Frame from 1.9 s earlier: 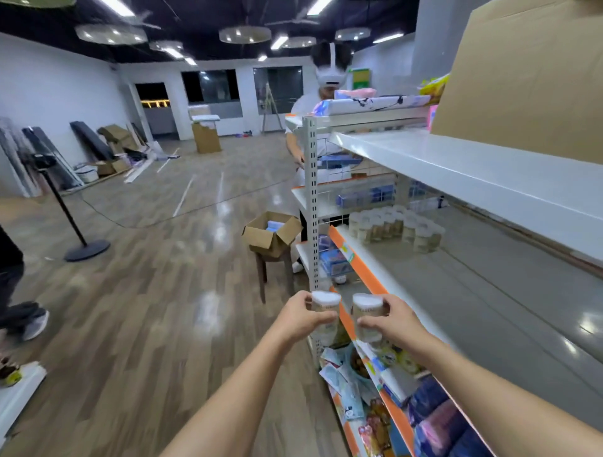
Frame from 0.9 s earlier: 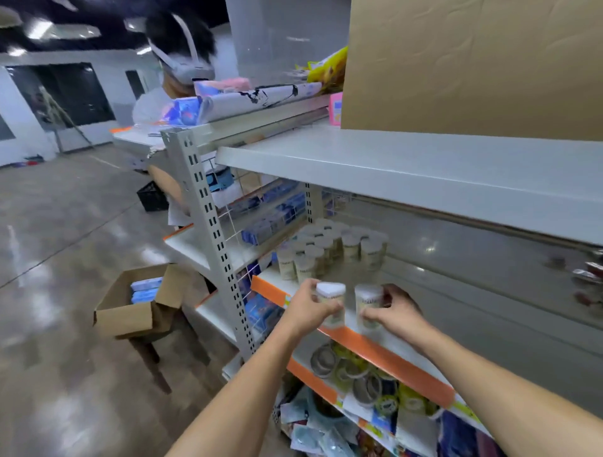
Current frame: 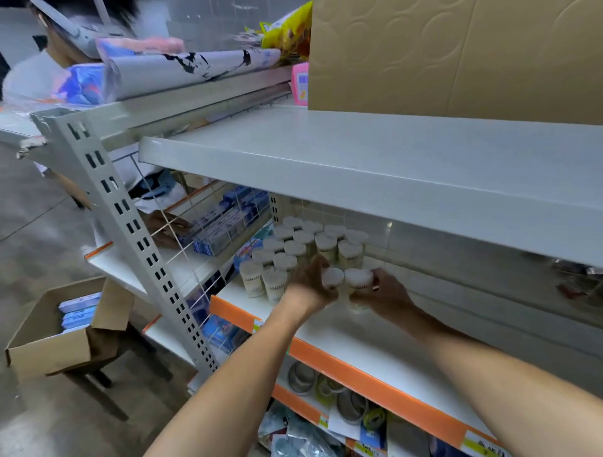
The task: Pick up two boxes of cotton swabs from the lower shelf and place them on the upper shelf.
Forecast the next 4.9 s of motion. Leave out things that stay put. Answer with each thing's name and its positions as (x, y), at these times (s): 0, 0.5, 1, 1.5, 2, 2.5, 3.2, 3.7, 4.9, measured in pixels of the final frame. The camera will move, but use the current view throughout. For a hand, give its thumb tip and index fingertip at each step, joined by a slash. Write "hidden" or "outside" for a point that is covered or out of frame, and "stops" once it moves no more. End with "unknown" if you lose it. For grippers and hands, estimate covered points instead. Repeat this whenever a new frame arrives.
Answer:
heart-shaped cotton swab box: (332, 284) (328, 264) (326, 258) (325, 257) (316, 261) (316, 261) hidden hidden hidden
heart-shaped cotton swab box: (359, 287) (349, 276) (344, 268) (340, 269) (340, 269) (340, 269) (340, 269) hidden hidden
left hand: (337, 289)/(327, 266) (325, 265)/(322, 250) (319, 258)/(318, 242) (324, 262)/(319, 243) (369, 293)/(376, 279) (460, 354)/(456, 332) outside outside outside
right hand: (351, 299)/(361, 278) (342, 287)/(353, 269) (336, 278)/(354, 263) (333, 280)/(359, 263) (398, 324)/(414, 297) (518, 399)/(528, 369) outside outside outside

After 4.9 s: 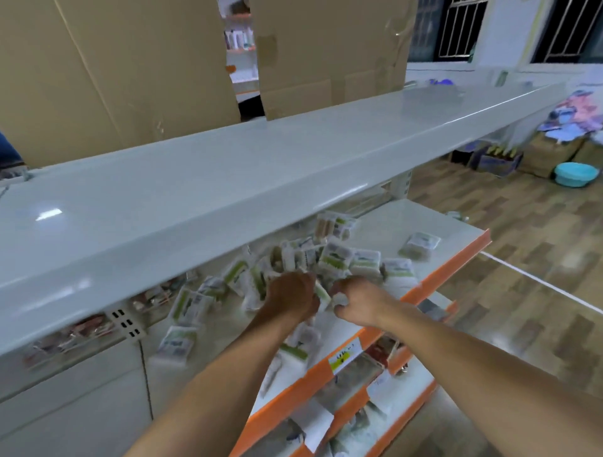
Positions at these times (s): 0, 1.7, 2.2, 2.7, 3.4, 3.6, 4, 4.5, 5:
heart-shaped cotton swab box: hidden hidden hidden hidden (307, 242) (304, 244) (297, 253) (279, 301) (237, 384)
heart-shaped cotton swab box: hidden hidden hidden (352, 231) (337, 237) (337, 241) (332, 246) (309, 281) (271, 347)
right hand: (334, 305)/(330, 287) (327, 248)/(335, 244) (343, 238)/(354, 246) (350, 216)/(352, 221) (330, 227)/(332, 230) (331, 229)/(332, 237) (326, 236)/(330, 246) (302, 275)/(301, 273) (256, 344)/(259, 335)

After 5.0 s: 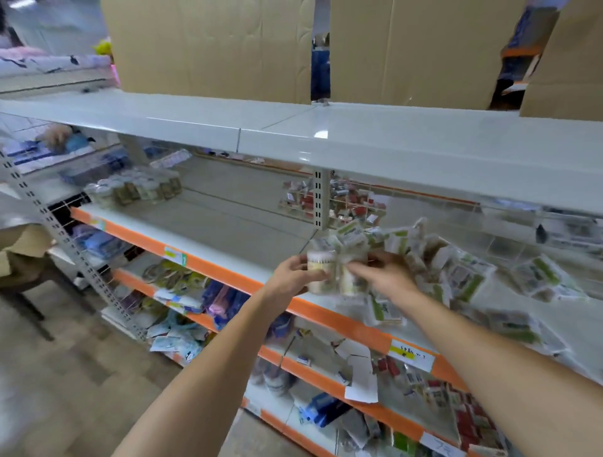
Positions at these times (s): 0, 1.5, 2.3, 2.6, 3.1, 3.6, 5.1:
heart-shaped cotton swab box: (321, 270) (98, 244) (94, 202) (100, 195) (105, 186) (111, 183) (112, 184)
heart-shaped cotton swab box: (353, 274) (140, 236) (130, 203) (133, 201) (137, 199) (135, 195) (135, 193)
left hand: (330, 273)/(323, 261) (115, 250)/(106, 242) (108, 209)/(102, 203) (113, 202)/(108, 193) (115, 196)/(117, 181) (117, 194)/(119, 184) (127, 187)/(135, 182)
right hand: (346, 262)/(354, 263) (129, 232)/(142, 228) (120, 197)/(136, 196) (123, 197)/(138, 196) (132, 202)/(140, 192) (132, 199)/(138, 188) (149, 205)/(163, 199)

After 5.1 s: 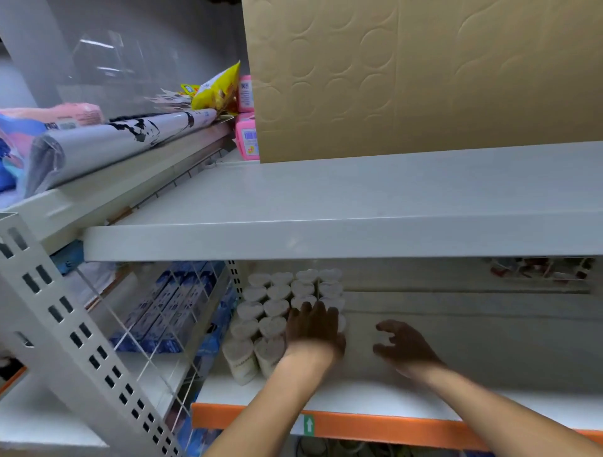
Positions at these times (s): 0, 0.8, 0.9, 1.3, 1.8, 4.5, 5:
left hand: (341, 327)/(331, 310) (541, 352)/(518, 324) (577, 362)/(554, 333) outside outside unknown
right hand: (375, 346)/(377, 324) (585, 386)/(564, 356) outside outside outside outside outside

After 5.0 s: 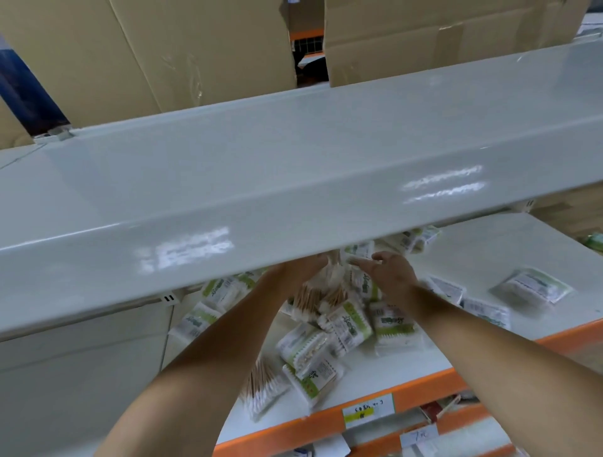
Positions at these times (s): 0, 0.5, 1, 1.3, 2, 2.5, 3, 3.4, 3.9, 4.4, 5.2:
heart-shaped cotton swab box: hidden hidden (313, 261) (328, 268) (336, 271) (322, 286) (329, 288) (331, 296) (315, 313) (264, 343) outside
heart-shaped cotton swab box: hidden hidden (374, 257) (384, 262) (390, 279) (373, 293) (379, 279) (372, 281) (367, 298) (312, 317) outside
right hand: (354, 259)/(370, 258) (353, 277)/(365, 282) (383, 255)/(371, 260) (381, 254)/(375, 264) (391, 290)/(386, 271) (366, 270)/(381, 282) (378, 268)/(376, 283) (375, 282)/(370, 287) (363, 308)/(354, 300) (310, 334)/(310, 321) outside/(78, 453)

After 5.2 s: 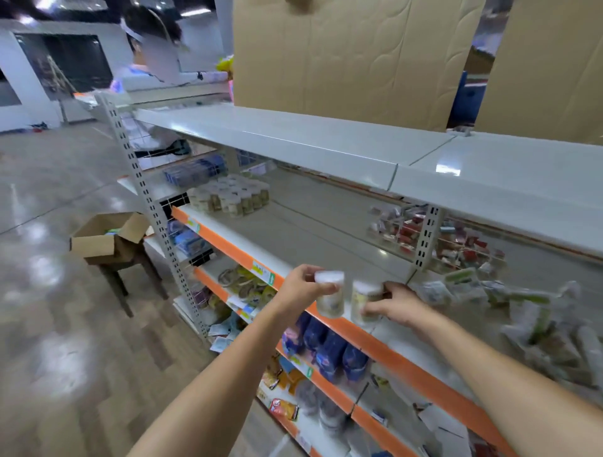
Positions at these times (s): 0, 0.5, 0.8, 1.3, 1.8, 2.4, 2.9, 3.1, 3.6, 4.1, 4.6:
heart-shaped cotton swab box: (330, 293) (247, 273) (222, 262) (208, 227) (203, 212) (203, 203) (208, 201) stops
heart-shaped cotton swab box: (366, 302) (281, 275) (253, 260) (231, 222) (223, 210) (213, 208) (211, 204) stops
left hand: (337, 288)/(324, 273) (254, 269)/(245, 257) (231, 258)/(221, 248) (216, 224)/(207, 217) (211, 210)/(207, 201) (205, 207)/(210, 197) (209, 204)/(214, 193) (209, 202)/(214, 194) (205, 208)/(211, 199) (197, 215)/(211, 203) (216, 220)/(226, 219)
right hand: (360, 310)/(367, 298) (283, 288)/(288, 273) (254, 272)/(260, 258) (233, 233)/(240, 224) (225, 223)/(231, 211) (217, 221)/(228, 211) (217, 220)/(224, 207) (216, 217)/(223, 206) (214, 217)/(224, 210) (212, 216)/(222, 209) (238, 231)/(248, 227)

